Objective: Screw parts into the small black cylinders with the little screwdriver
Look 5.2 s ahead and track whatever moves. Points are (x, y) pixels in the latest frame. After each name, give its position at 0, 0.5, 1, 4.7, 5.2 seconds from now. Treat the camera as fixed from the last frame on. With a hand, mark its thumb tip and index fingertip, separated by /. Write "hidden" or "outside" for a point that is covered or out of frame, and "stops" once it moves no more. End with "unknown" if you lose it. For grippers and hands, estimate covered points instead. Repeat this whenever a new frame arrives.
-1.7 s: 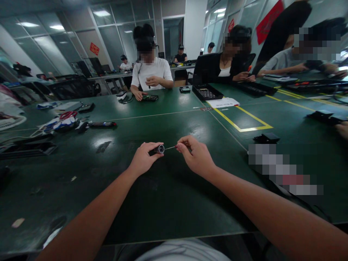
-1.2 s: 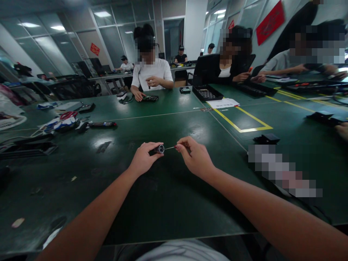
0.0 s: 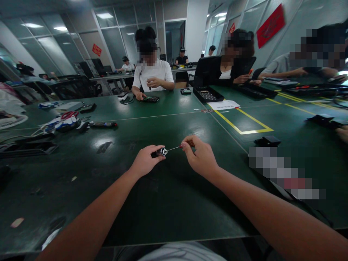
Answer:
small black cylinder with silver rim: (161, 152) (159, 150) (153, 151) hidden hidden
small round end cap: (164, 152) (161, 160) (161, 160) hidden hidden
left hand: (164, 157)/(166, 147) (163, 154)/(163, 145) (160, 153)/(159, 150) unknown
right hand: (183, 143)/(182, 145) (187, 139)/(188, 135) (185, 139)/(186, 140) (180, 144)/(180, 145) (180, 145)/(180, 146)

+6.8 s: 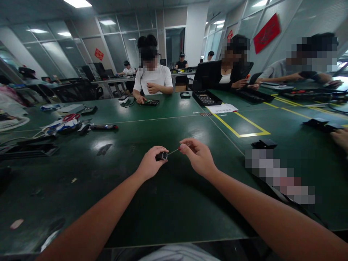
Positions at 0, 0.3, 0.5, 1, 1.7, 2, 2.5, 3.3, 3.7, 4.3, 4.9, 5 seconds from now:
right hand: (181, 145)/(180, 146) (180, 146)/(179, 144) (180, 146)/(179, 144) (180, 146)/(180, 144) (180, 148)/(178, 146) (181, 146)/(177, 149) (181, 146)/(176, 147) (180, 145)/(179, 148) (186, 138)/(184, 144) (182, 145)/(179, 146) (182, 147)/(178, 146) (181, 148)/(177, 147)

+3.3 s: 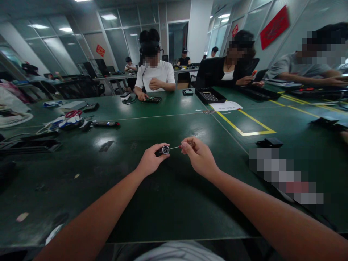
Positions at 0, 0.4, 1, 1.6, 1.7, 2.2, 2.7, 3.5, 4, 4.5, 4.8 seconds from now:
right hand: (183, 142)/(182, 146) (189, 135)/(187, 142) (185, 142)/(182, 144) (184, 145)/(181, 143) (184, 145)/(180, 145) (189, 134)/(187, 141) (188, 138)/(185, 141) (190, 136)/(187, 141) (191, 135)/(188, 139) (186, 142)/(183, 145) (185, 145)/(180, 147)

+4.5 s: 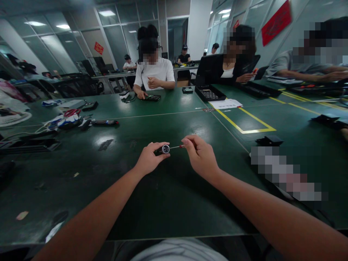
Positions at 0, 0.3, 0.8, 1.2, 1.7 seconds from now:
right hand: (185, 141)/(182, 143) (183, 143)/(179, 145) (182, 144)/(179, 146) (186, 139)/(183, 140) (191, 132)/(189, 137)

